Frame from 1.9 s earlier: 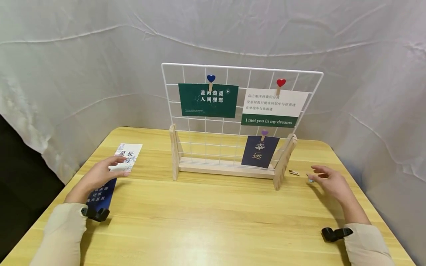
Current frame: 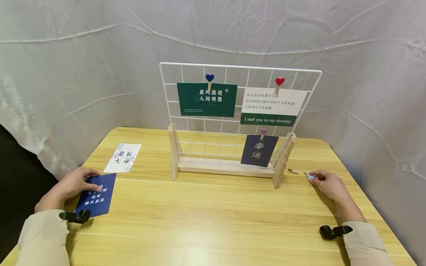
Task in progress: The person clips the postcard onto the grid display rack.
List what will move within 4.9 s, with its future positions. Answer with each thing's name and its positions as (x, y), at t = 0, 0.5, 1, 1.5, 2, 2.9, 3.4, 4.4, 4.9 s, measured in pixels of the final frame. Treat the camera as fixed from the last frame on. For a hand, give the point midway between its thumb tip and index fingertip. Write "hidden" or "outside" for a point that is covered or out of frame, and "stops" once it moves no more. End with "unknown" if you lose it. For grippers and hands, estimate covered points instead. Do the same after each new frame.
blue postcard with white text: (95, 194) (97, 195) (105, 189) (112, 187) (129, 180) (145, 176) (151, 177) (164, 173) (175, 167)
light blue heart clothespin: (309, 176) (308, 176) (307, 177) (307, 177) (307, 175) (309, 169) (309, 167) (310, 160) (308, 158)
left hand: (103, 183) (105, 180) (112, 172) (117, 167) (129, 162) (143, 158) (149, 159) (162, 155) (172, 150)
right hand: (310, 176) (309, 175) (310, 178) (310, 179) (310, 177) (312, 168) (312, 165) (312, 159) (311, 156)

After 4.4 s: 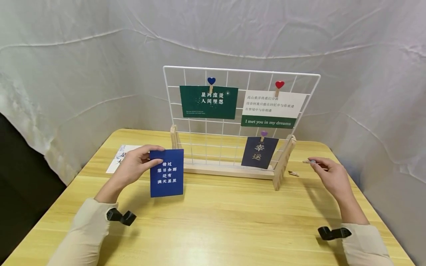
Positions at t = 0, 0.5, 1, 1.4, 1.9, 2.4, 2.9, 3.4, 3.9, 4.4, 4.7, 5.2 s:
blue postcard with white text: (166, 173) (177, 167) (185, 164) (191, 162) (200, 158) (210, 154) (216, 152) (220, 152) (221, 150) stops
light blue heart clothespin: (310, 162) (308, 160) (305, 158) (295, 153) (282, 147) (270, 142) (259, 138) (251, 137) (239, 136) (236, 133) (234, 133) (229, 133)
left hand: (164, 156) (174, 151) (182, 148) (190, 147) (199, 143) (209, 140) (215, 139) (220, 139) (221, 138) stops
right hand: (312, 160) (310, 158) (307, 156) (298, 153) (285, 146) (273, 140) (262, 137) (254, 135) (241, 135) (238, 130) (236, 132) (231, 130)

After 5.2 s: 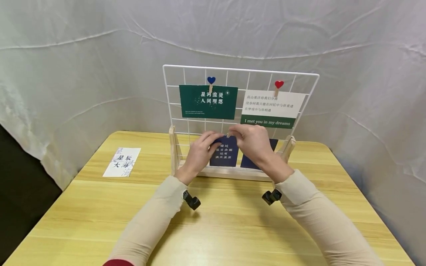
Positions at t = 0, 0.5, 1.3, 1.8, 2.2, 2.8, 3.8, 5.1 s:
left hand: (223, 139) (222, 139) (221, 140) (222, 140) (222, 140) (222, 140) (214, 140) (183, 147)
right hand: (231, 131) (229, 131) (226, 132) (226, 132) (226, 131) (227, 130) (246, 140) (271, 154)

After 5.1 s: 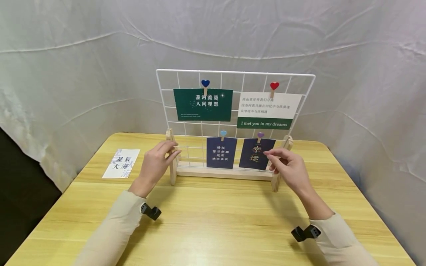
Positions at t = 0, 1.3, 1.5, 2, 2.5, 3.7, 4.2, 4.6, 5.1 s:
left hand: (181, 149) (152, 152) (150, 152) (143, 154) (134, 155) (124, 159) (123, 163) (121, 164) (118, 163)
right hand: (268, 155) (297, 160) (297, 162) (297, 166) (296, 167) (292, 171) (292, 174) stops

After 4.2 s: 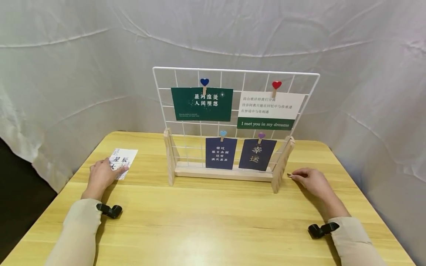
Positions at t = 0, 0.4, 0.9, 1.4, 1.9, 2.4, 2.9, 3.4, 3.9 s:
white postcard with black characters: (119, 164) (120, 165) (120, 166) (122, 166) (124, 167) (131, 164) (137, 162) (143, 162) (143, 160)
yellow heart clothespin: (291, 175) (292, 175) (292, 177) (295, 175) (296, 174) (297, 173) (299, 172) (299, 171) (301, 170)
left hand: (120, 163) (118, 165) (115, 163) (114, 156) (119, 154) (126, 151) (132, 149) (138, 149) (140, 146)

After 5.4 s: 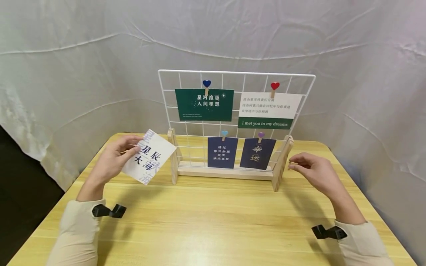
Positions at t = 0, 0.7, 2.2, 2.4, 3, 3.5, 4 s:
white postcard with black characters: (148, 157) (164, 159) (189, 153) stops
yellow heart clothespin: (292, 164) (273, 161) (227, 143) (224, 142) (214, 140) (206, 137) (199, 137)
left hand: (143, 144) (161, 144) (177, 149) (178, 148) (179, 149) stops
right hand: (290, 164) (272, 161) (227, 141) (223, 139) (213, 138) (205, 135) (198, 133)

